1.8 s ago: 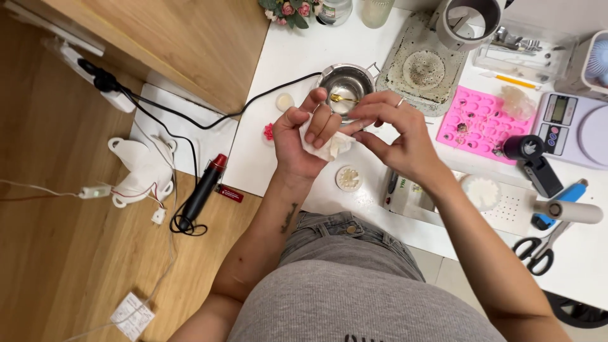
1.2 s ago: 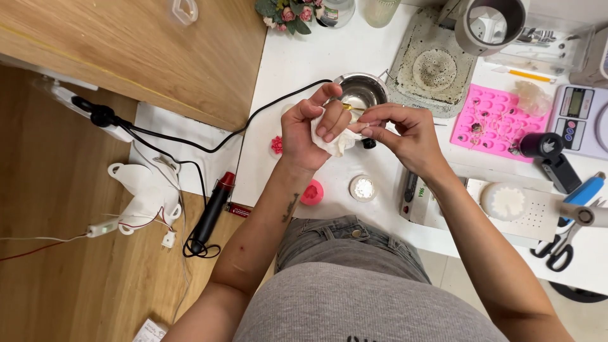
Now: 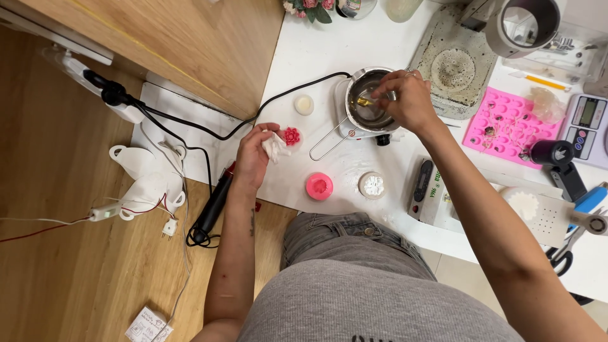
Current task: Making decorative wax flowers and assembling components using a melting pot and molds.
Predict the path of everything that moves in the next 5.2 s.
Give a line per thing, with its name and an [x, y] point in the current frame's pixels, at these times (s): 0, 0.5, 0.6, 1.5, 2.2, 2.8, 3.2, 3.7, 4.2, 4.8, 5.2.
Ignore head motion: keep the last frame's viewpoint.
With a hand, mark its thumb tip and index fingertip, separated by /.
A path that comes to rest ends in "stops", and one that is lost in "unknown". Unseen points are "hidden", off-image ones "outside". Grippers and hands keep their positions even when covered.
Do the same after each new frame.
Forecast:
gold spoon: [378, 104] [400, 93] stops
crumpled white tissue: [275, 146] [262, 151] [263, 150] [298, 149] stops
small round mold with cream wax: [303, 105] [303, 105] [303, 105] [300, 93] [523, 196] [534, 198] [541, 201] [546, 204] [539, 204] [545, 210] [540, 213]
left hand: [266, 132]/[275, 126] [263, 157]/[258, 145] [266, 153]/[259, 146] [308, 105]/[300, 83] [541, 225]/[551, 188] [561, 190]/[551, 188] [564, 201]/[550, 191] [569, 197]/[551, 194] [562, 198]/[537, 196] [556, 193]/[541, 200] [558, 202]/[540, 203]
right hand: [379, 106]/[374, 97] [419, 124]/[428, 114] [417, 155]/[423, 153] [414, 289]/[403, 288] [528, 208]/[517, 197] [547, 209]/[535, 203] [557, 211]/[545, 199] [555, 216]/[558, 197] [565, 215]/[555, 205] [564, 216]/[558, 202] [554, 212]/[552, 200]

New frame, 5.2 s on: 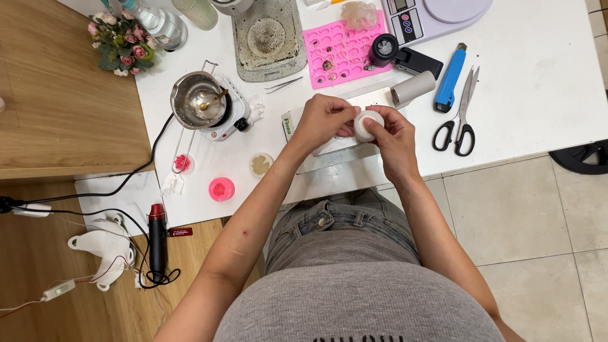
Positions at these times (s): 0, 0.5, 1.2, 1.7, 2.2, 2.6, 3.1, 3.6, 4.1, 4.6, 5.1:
small round mold with cream wax: [368, 125] [366, 126] [364, 126] [360, 121] [359, 122] [359, 126] [361, 127] [358, 125] [356, 123] [356, 126] [354, 120]
left hand: [359, 109]/[358, 117] [361, 112]/[357, 120] [357, 113]/[355, 119] [351, 105]/[348, 117] [353, 109]/[347, 118] [356, 117]/[355, 112] [354, 117]/[351, 121] [350, 116]/[346, 122] [355, 107]/[351, 116] [359, 111]/[356, 111] [358, 106]/[341, 113]

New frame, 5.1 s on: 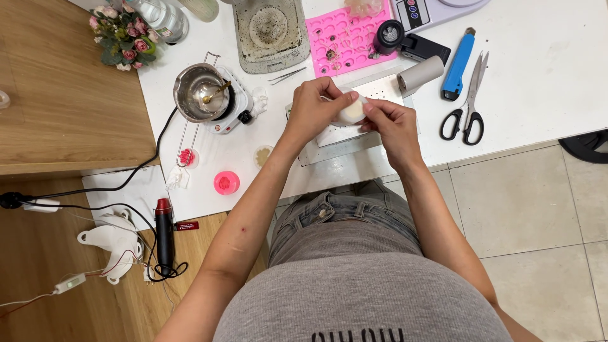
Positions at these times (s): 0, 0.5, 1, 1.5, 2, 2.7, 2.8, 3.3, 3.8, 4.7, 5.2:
small round mold with cream wax: [351, 110] [284, 92] [288, 95] [281, 97] stops
large translucent silicone flower mold: [344, 101] [344, 101] [344, 101] [344, 101] [344, 101] [344, 101] [344, 101] [338, 116] [348, 119] [356, 112] [353, 120]
white wax flower: hidden [346, 111] [346, 111] [346, 111] [346, 111] [346, 111] [346, 111] [344, 114] [354, 118] [362, 110] [356, 119]
left hand: [355, 95]/[338, 103] [276, 87]/[278, 78] [279, 88]/[276, 85] [290, 102]/[292, 121] [341, 150]/[320, 97] [354, 156]/[349, 113] [361, 149]/[332, 100] [344, 138]/[333, 98] [340, 107]/[340, 96] [349, 83]/[353, 82] [352, 93]/[356, 98]
right hand: [366, 106]/[359, 104] [382, 112]/[379, 106] [378, 151]/[377, 141] [349, 140]/[356, 147] [352, 90]/[316, 69] [413, 93]/[399, 75] [419, 104]/[414, 96] [365, 138]/[369, 123] [372, 111]/[359, 111] [378, 113]/[363, 108] [373, 106]/[355, 101]

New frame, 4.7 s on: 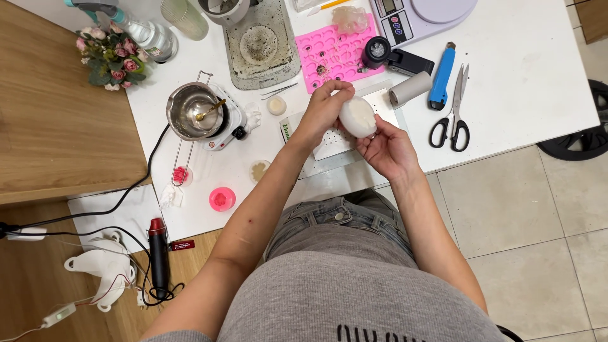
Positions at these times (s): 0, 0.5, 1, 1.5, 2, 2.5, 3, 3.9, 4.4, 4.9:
white wax flower: [361, 115] [357, 124] [362, 119] [353, 121] [350, 125] [355, 118] [355, 123] [355, 121] [360, 107] [358, 108]
left hand: [351, 89]/[353, 88] [355, 99]/[358, 103] [348, 96]/[353, 107] [332, 95]/[348, 110] [340, 97]/[353, 114] [344, 88]/[355, 108] [359, 97]/[361, 103] [372, 96]/[374, 99] [369, 80]/[372, 90] [371, 80]/[374, 85]

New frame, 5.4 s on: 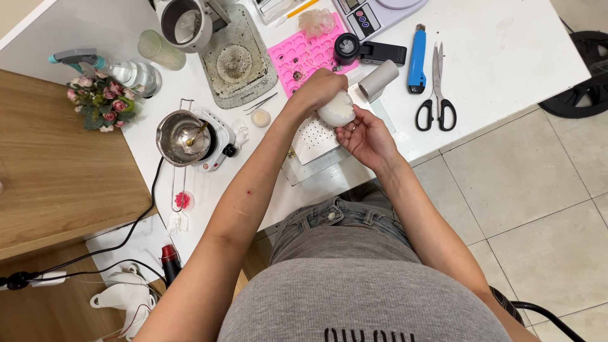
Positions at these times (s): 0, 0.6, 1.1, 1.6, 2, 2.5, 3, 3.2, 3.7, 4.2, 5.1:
large translucent silicone flower mold: [336, 109] [333, 108] [332, 97] [303, 113] [304, 110] [307, 104] [316, 100] [318, 102] [314, 92] [295, 91] [451, 47]
white wax flower: [338, 107] [333, 107] [325, 111] [317, 116] [310, 120] [313, 115] [328, 109] [328, 109] [328, 92] [323, 94] [310, 107]
left hand: [344, 84]/[342, 91] [328, 80]/[337, 91] [320, 87]/[336, 95] [294, 94]/[326, 87] [298, 93]/[329, 85] [304, 87]/[330, 81] [309, 89]/[334, 83] [315, 90]/[337, 82] [324, 97]/[319, 73] [306, 87]/[313, 69] [287, 93]/[318, 80]
right hand: [356, 105]/[342, 111] [357, 106]/[345, 104] [338, 110]/[340, 96] [316, 136]/[310, 119] [314, 134]/[307, 103] [320, 119]/[312, 93] [325, 109]/[325, 91] [322, 108]/[327, 87] [339, 92]/[337, 63] [306, 94]/[305, 75] [477, 49]/[471, 26]

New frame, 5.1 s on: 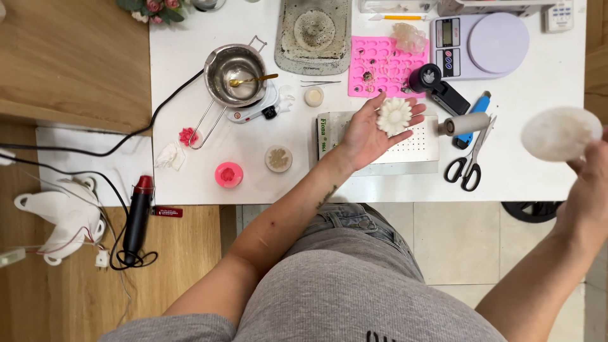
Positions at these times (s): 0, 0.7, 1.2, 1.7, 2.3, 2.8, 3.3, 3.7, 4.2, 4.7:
large translucent silicone flower mold: [561, 134] [476, 166] [493, 160] [528, 165] stops
white wax flower: [393, 116] [394, 121] [398, 127] [405, 129] [407, 139] [407, 126] [407, 125] [405, 129] [402, 132] [403, 134]
left hand: [381, 92]/[415, 95] [392, 101]/[411, 108] [395, 105]/[411, 112] [402, 113]/[407, 113] [409, 121]/[410, 127] [401, 112]/[410, 116] [401, 137]/[406, 105] [404, 118]/[403, 121] [400, 121]/[400, 119] [399, 122]/[401, 122]
right hand: [577, 146]/[584, 126] [494, 177]/[497, 169] [506, 163]/[510, 158] [433, 144]/[441, 129] [421, 149]/[423, 125] [420, 140]/[421, 125] [423, 135]/[417, 128] [424, 134]/[415, 127] [416, 137]/[413, 127] [415, 137]/[414, 128]

